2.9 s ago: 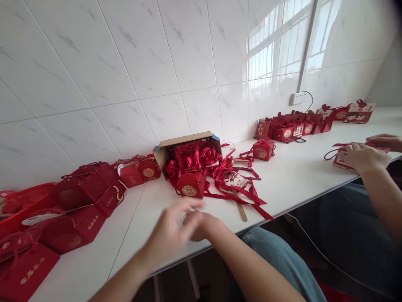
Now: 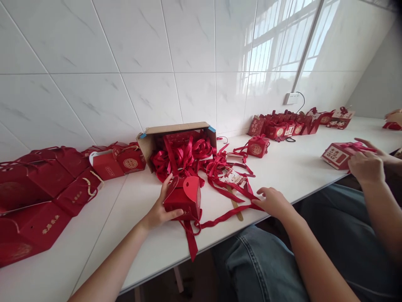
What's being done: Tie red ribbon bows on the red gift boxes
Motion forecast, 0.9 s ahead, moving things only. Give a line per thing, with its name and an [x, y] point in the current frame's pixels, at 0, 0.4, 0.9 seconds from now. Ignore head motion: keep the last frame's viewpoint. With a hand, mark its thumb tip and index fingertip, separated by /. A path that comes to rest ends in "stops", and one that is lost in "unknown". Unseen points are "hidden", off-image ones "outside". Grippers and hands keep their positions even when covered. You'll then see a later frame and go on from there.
long red satin ribbon: [242, 191] [241, 177] hidden
right hand: [254, 197]/[256, 195] [255, 174]/[256, 176] unknown

